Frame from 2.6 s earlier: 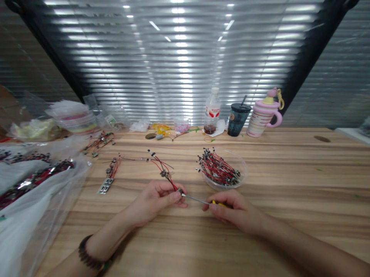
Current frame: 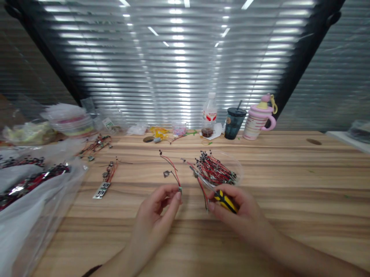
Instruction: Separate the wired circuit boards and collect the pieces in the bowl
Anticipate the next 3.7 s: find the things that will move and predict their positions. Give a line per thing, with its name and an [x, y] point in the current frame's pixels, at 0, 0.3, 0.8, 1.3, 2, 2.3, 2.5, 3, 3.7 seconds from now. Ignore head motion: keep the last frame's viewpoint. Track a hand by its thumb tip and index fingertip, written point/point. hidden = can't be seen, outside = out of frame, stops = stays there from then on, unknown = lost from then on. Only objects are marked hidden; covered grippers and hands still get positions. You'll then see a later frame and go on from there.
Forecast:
yellow and black screwdriver: [217, 194] [240, 166] [231, 176] [236, 167] [224, 194] [221, 197] [223, 194] [226, 190] [231, 193]
small circuit board with red wires: [177, 185] [179, 186] [180, 187] [185, 190] [201, 208] [201, 211] [202, 209] [206, 210] [208, 204]
small circuit board with red wires: [206, 202] [227, 165] [224, 176] hidden hidden hidden hidden hidden hidden
left hand: [181, 196]/[181, 193] [182, 197]/[181, 194] [182, 198]/[183, 195] [187, 201]/[187, 197] [195, 212]/[190, 202] [196, 219]/[195, 205] [196, 213]/[197, 205] [191, 216]/[198, 215] [200, 221]/[197, 212]
right hand: [211, 205]/[210, 203] [233, 173]/[230, 172] [232, 181]/[224, 182] [228, 174]/[235, 181] [206, 216]/[211, 218] [209, 217]/[211, 218] [212, 217]/[218, 218] [217, 218]/[229, 211] [217, 208]/[236, 213]

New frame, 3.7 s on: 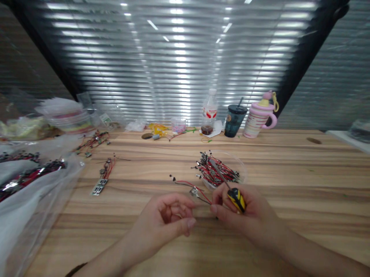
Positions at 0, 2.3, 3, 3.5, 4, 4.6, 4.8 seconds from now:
yellow and black screwdriver: [231, 192] [236, 221] [241, 189] [244, 169] [210, 196] [218, 198] [217, 205]
clear plastic bowl of wired boards: [223, 172] [213, 193] [224, 174] [230, 162] [239, 166] stops
strip of wired circuit boards: [101, 184] [101, 184] [115, 177] [124, 173] [191, 206] [201, 221] [204, 237]
left hand: [198, 219]/[196, 209] [195, 211]/[192, 212] [125, 161]/[122, 162] [137, 173]/[131, 175] [204, 218]/[192, 213] [203, 236]/[201, 243] [206, 258]/[208, 258]
right hand: [216, 206]/[236, 211] [244, 228]/[233, 218] unknown

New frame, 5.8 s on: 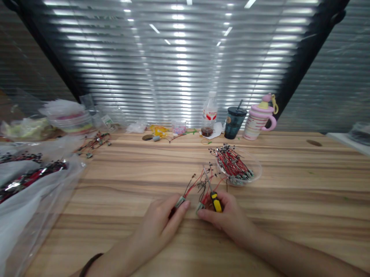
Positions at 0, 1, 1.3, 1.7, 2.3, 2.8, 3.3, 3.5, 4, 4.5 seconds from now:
yellow and black screwdriver: [213, 194] [207, 196] [211, 192] [214, 191] [214, 192] [213, 192] [208, 198] [204, 204] [201, 210] [203, 208]
strip of wired circuit boards: [181, 201] [164, 183] [164, 182] [169, 204] [173, 230] [170, 195] [169, 177] stops
small circuit board with red wires: [200, 206] [200, 206] [202, 201] [205, 198] [205, 200] [201, 197] [196, 207] [195, 206] [171, 181] [171, 178]
left hand: [187, 206]/[181, 217] [171, 183]/[166, 198] [169, 183]/[164, 198] [178, 201]/[178, 191] [179, 186]/[180, 187] [168, 182]/[159, 167] [201, 215]/[203, 218] [195, 207]/[195, 211] [173, 183]/[168, 182] [173, 186]/[168, 179]
right hand: [197, 214]/[203, 206] [196, 215]/[199, 209] [198, 209]/[201, 202] [203, 202]/[204, 199] [207, 201]/[204, 198] [201, 203]/[201, 196] [196, 219]/[196, 208] [197, 216]/[192, 206] [199, 219]/[189, 202] [204, 216]/[193, 204]

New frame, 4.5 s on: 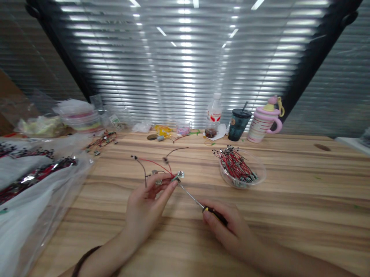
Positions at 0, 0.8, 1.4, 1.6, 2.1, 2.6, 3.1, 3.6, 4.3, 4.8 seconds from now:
yellow and black screwdriver: [206, 209] [206, 210] [211, 212] [211, 212] [219, 194] [214, 201] [214, 201] [211, 203] [212, 203] [207, 212]
small circuit board with red wires: [175, 178] [180, 185] [180, 194] [182, 195] [199, 209] [199, 211] [201, 212] [202, 213] [208, 211] [202, 221]
small circuit board with red wires: hidden hidden hidden hidden hidden hidden [197, 227] [177, 220] [172, 199] [169, 213]
left hand: [176, 186]/[172, 178] [184, 191]/[178, 181] [182, 199]/[183, 193] [183, 196]/[184, 192] [196, 208]/[195, 203] [200, 209]/[198, 210] [200, 217]/[195, 214] [186, 197]/[183, 194] [191, 204]/[184, 208] [184, 236]/[179, 235]
right hand: [206, 216]/[195, 204] [206, 213]/[195, 210] [209, 209]/[200, 217] [210, 207]/[203, 217] [203, 211]/[212, 205] [200, 209]/[204, 209] [200, 208]/[202, 209] [200, 210]/[200, 208] [205, 212]/[203, 209] [202, 225]/[196, 223]

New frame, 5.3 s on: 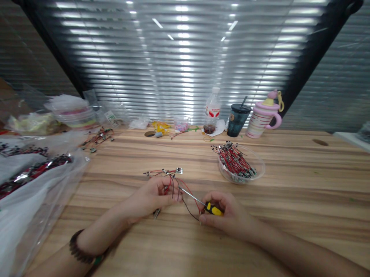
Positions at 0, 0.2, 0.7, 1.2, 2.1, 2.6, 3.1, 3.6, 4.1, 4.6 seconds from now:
yellow and black screwdriver: [206, 205] [205, 207] [204, 206] [213, 195] [252, 166] [202, 226] [252, 151] [241, 164] [251, 155] [219, 188]
strip of wired circuit boards: [171, 172] [171, 172] [171, 172] [171, 172] [171, 172] [171, 172] [171, 171] [172, 172] [168, 166] [189, 184]
small circuit board with red wires: [199, 213] [199, 215] [197, 214] [204, 198] [239, 169] hidden hidden hidden hidden hidden
small circuit board with red wires: [158, 210] [158, 210] [162, 201] [162, 209] [164, 209] [197, 245] [242, 164] [236, 170] hidden hidden
left hand: [184, 198]/[184, 195] [185, 197]/[185, 195] [185, 193]/[186, 188] [186, 187]/[182, 177] [180, 181]/[180, 180] [195, 208]/[202, 204] [164, 176]/[161, 168] [152, 181]/[152, 183] [163, 176]/[159, 184] [180, 199]/[178, 208]
right hand: [199, 220]/[200, 212] [199, 222]/[198, 218] [200, 218]/[198, 217] [207, 201]/[204, 200] [245, 170]/[244, 173] [193, 238]/[189, 230] [241, 157]/[241, 154] [238, 168]/[236, 168] [238, 159]/[233, 163] [210, 189]/[210, 198]

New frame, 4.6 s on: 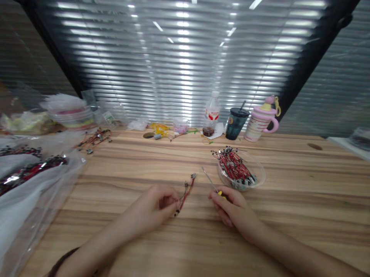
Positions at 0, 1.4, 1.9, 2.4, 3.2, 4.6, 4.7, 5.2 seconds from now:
yellow and black screwdriver: [219, 192] [208, 210] [207, 211] [209, 207] [208, 207] [208, 211] stops
strip of wired circuit boards: [188, 188] [179, 185] [174, 186] [194, 198] [182, 191] [185, 188] stops
left hand: [180, 203]/[177, 212] [185, 192]/[186, 194] [184, 193]/[172, 193] [183, 194]/[179, 195] [185, 196]/[182, 198] [181, 196]/[180, 196] stops
right hand: [210, 193]/[209, 202] [209, 216]/[196, 197] [207, 218]/[196, 205] [209, 212]/[198, 207] [207, 212]/[198, 208] [206, 212]/[200, 220] [207, 211]/[201, 221] [208, 209]/[202, 218]

